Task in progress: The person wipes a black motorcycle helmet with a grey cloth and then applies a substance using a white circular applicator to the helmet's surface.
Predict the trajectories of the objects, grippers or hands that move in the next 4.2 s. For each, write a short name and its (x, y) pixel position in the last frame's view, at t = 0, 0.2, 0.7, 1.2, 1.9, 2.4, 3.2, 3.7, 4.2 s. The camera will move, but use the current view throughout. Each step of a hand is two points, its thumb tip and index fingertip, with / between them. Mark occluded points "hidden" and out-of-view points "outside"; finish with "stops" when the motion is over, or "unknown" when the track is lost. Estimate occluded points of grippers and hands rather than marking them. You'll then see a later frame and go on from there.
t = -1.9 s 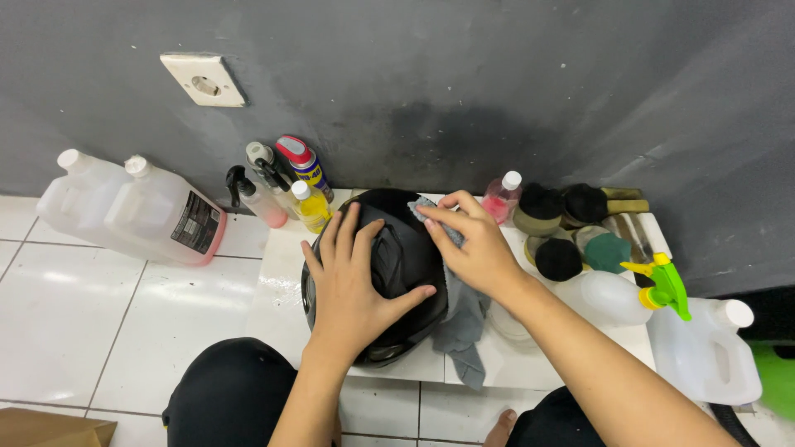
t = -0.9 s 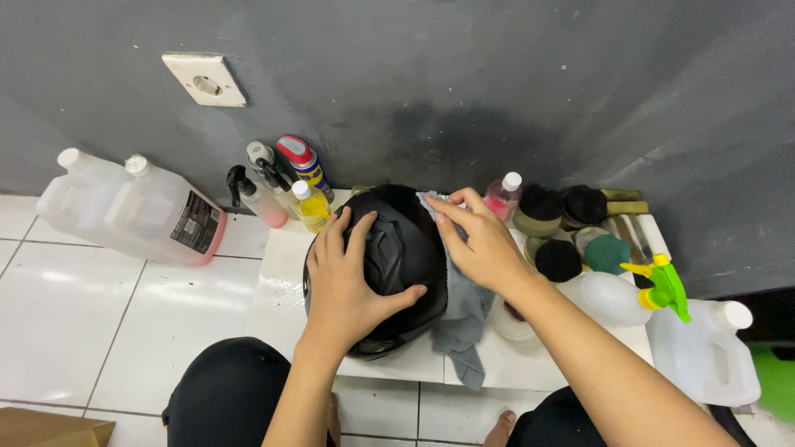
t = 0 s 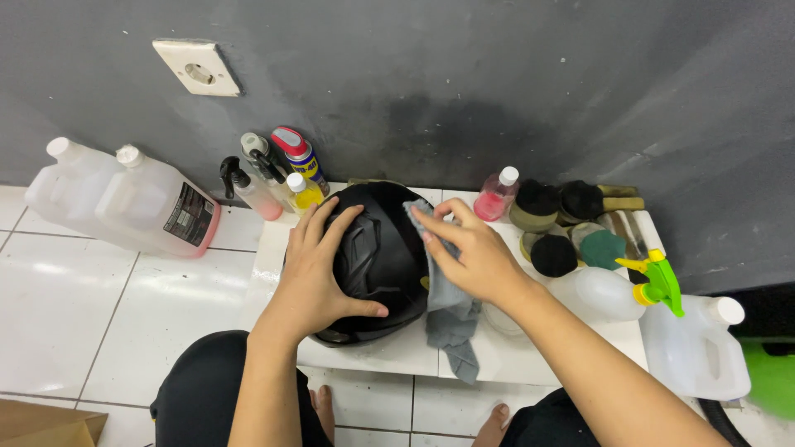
black motorcycle helmet with gold logos: (363, 263) (364, 264) (363, 262) (373, 267) (367, 259) (367, 249) (380, 273) (369, 273) (368, 274)
left hand: (386, 321)/(357, 206) (407, 306)/(359, 205) (392, 246)/(359, 205) (401, 264)/(382, 215) (395, 239)/(381, 201) (393, 222)/(380, 188) (394, 248)/(384, 199) (385, 260)/(386, 203) (378, 222)/(384, 204)
right hand: (428, 240)/(412, 214) (428, 237)/(412, 214) (434, 228)/(422, 207) (427, 231)/(415, 212) (414, 232)/(405, 222) (410, 223)/(403, 215) (429, 214)/(425, 206) (407, 229)/(401, 224) (408, 229)/(396, 221)

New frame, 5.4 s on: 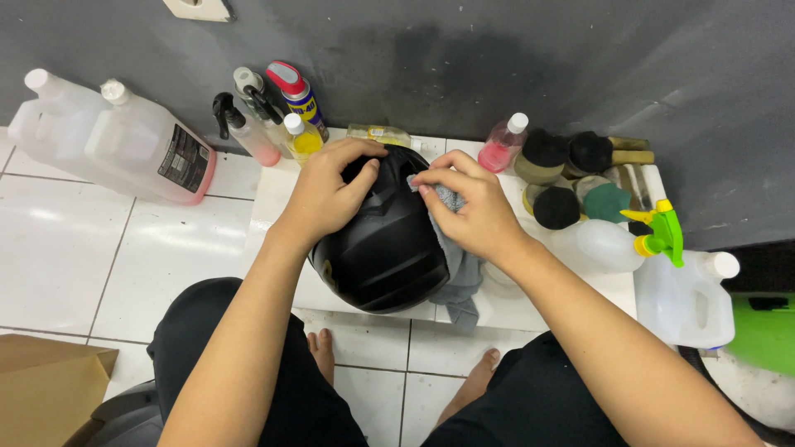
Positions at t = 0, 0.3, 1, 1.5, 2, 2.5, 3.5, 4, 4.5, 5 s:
black motorcycle helmet with gold logos: (379, 230) (379, 231) (365, 227) (374, 223) (375, 223) (373, 225) (376, 215) (370, 213) (380, 210) (383, 207)
grey cloth: (460, 263) (461, 264) (457, 253) (467, 250) (465, 263) (462, 274) (453, 277) (455, 278) (457, 268) (451, 245)
left hand: (376, 160)/(390, 152) (385, 161)/(388, 152) (381, 202)/(379, 152) (394, 206)/(359, 141) (394, 203)/(359, 140) (391, 197)/(367, 139) (402, 172)/(366, 137) (406, 155)/(382, 124) (413, 152)/(385, 126) (403, 147)/(382, 124)
right hand: (424, 187)/(413, 183) (426, 183)/(414, 172) (435, 191)/(426, 179) (449, 175)/(444, 163) (429, 192)/(424, 182) (410, 197)/(405, 182) (417, 183)/(406, 167) (450, 188)/(438, 168) (468, 200)/(455, 196) (456, 210)/(457, 181)

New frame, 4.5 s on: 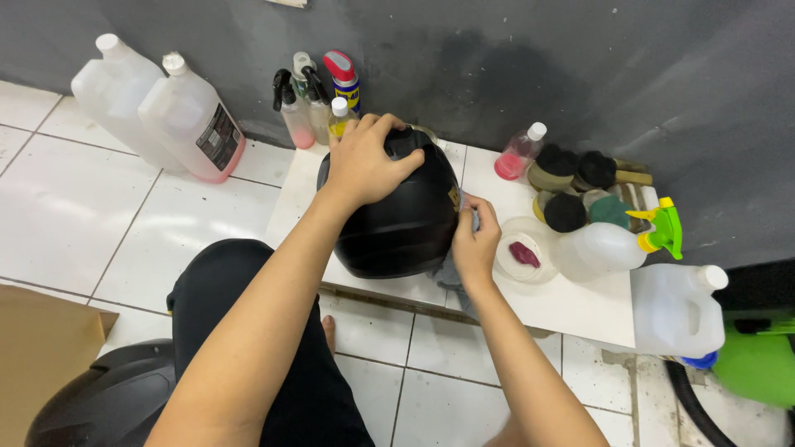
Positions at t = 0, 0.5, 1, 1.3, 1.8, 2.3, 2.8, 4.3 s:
grey cloth: (453, 268) (450, 245) (457, 229) (454, 221) (454, 202) (451, 250) (460, 253) (461, 265)
left hand: (428, 152)/(404, 130) (420, 146)/(403, 127) (414, 143)/(403, 125) (416, 144)/(402, 127) (418, 133)/(405, 126) (423, 128)/(402, 120) (424, 135)/(405, 122) (403, 141)/(413, 135)
right hand: (469, 207)/(457, 202) (458, 213)/(461, 188) (458, 210)/(460, 184) (457, 206)/(458, 181) (456, 198)/(453, 171) (465, 188)/(464, 170) (453, 172)/(450, 166) (438, 173)/(436, 151)

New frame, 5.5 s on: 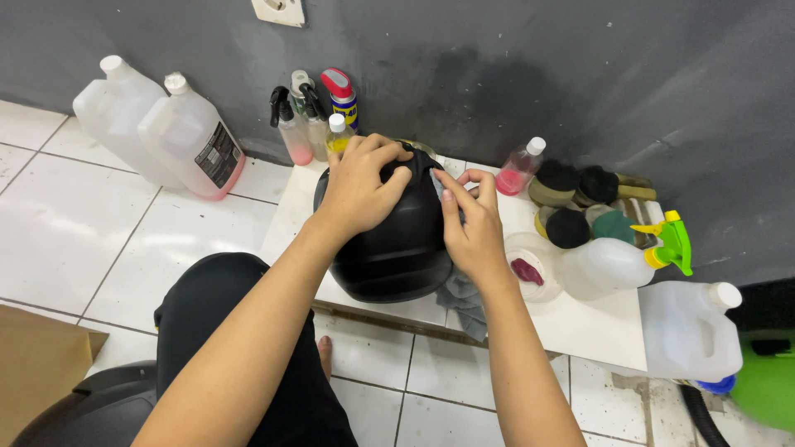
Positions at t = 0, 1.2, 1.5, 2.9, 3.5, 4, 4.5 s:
left hand: (402, 171)/(410, 164) (402, 169)/(410, 163) (402, 170)/(409, 163) (403, 169)/(410, 163) (399, 167)/(408, 162) (384, 153)/(407, 156) (388, 153)/(406, 155)
right hand: (449, 193)/(438, 169) (447, 201)/(432, 182) (448, 194)/(434, 168) (433, 201)/(430, 172) (432, 206)/(429, 179) (418, 223)/(403, 198) (439, 204)/(430, 181)

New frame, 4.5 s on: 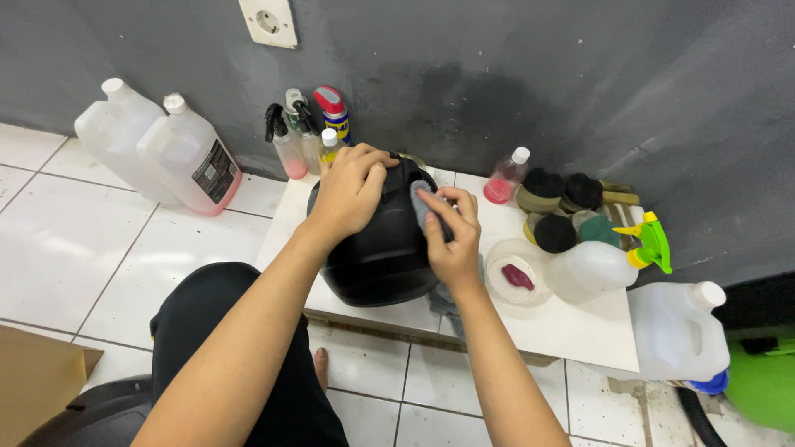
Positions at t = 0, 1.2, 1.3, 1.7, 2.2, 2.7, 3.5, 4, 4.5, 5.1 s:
grey cloth: (441, 293) (452, 288) (452, 287) (452, 285) (455, 284) (453, 286) (453, 287) (455, 291) (448, 292) (440, 288)
left hand: (378, 165)/(396, 167) (388, 171)/(399, 165) (388, 171)/(398, 165) (396, 169)/(401, 163) (401, 174)/(398, 167) (401, 174)/(398, 166) (400, 171)/(398, 164) (402, 172)/(399, 166) (408, 180)/(399, 164) (409, 153)/(397, 162)
right hand: (428, 213)/(419, 190) (452, 212)/(450, 206) (448, 211)/(450, 197) (451, 211)/(452, 204) (444, 207)/(447, 203) (442, 205)/(443, 201) (450, 208)/(448, 205) (439, 205)/(440, 203) (445, 207)/(442, 204) (425, 182)/(423, 181)

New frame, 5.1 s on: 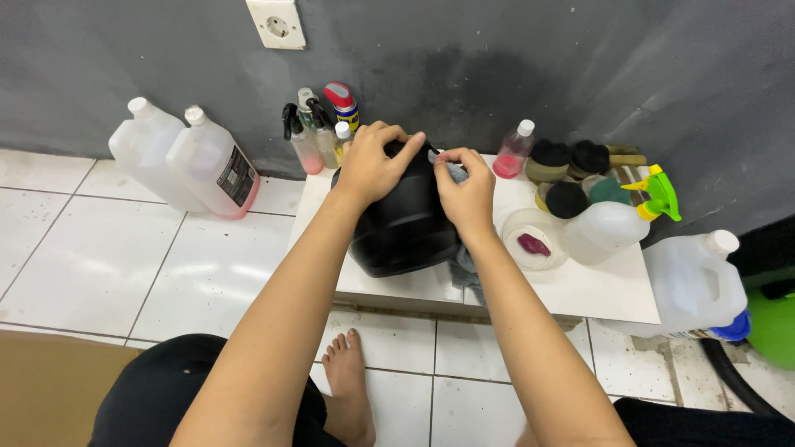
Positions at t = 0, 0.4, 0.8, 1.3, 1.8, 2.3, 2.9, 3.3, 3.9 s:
black motorcycle helmet with gold logos: (399, 209) (397, 212) (401, 210) (399, 207) (408, 203) (416, 204) (409, 212) stops
grey cloth: (463, 258) (463, 262) (465, 264) (462, 257) (476, 249) (483, 259) (472, 243) (473, 244) (476, 232)
left hand: (422, 135)/(412, 146) (400, 119)/(411, 142) (408, 122)/(415, 145) (409, 135)/(412, 154) (412, 138)/(417, 154) (377, 203)/(346, 194) (437, 320)/(436, 316) (465, 347)/(458, 353) (472, 351)/(464, 361)
right hand: (439, 161)/(438, 160) (424, 159)/(424, 153) (433, 165)/(435, 161) (458, 182)/(456, 172) (450, 175)/(451, 167) (465, 189)/(466, 179) (458, 230)/(455, 220) (461, 227)/(460, 220) (469, 215)/(466, 211)

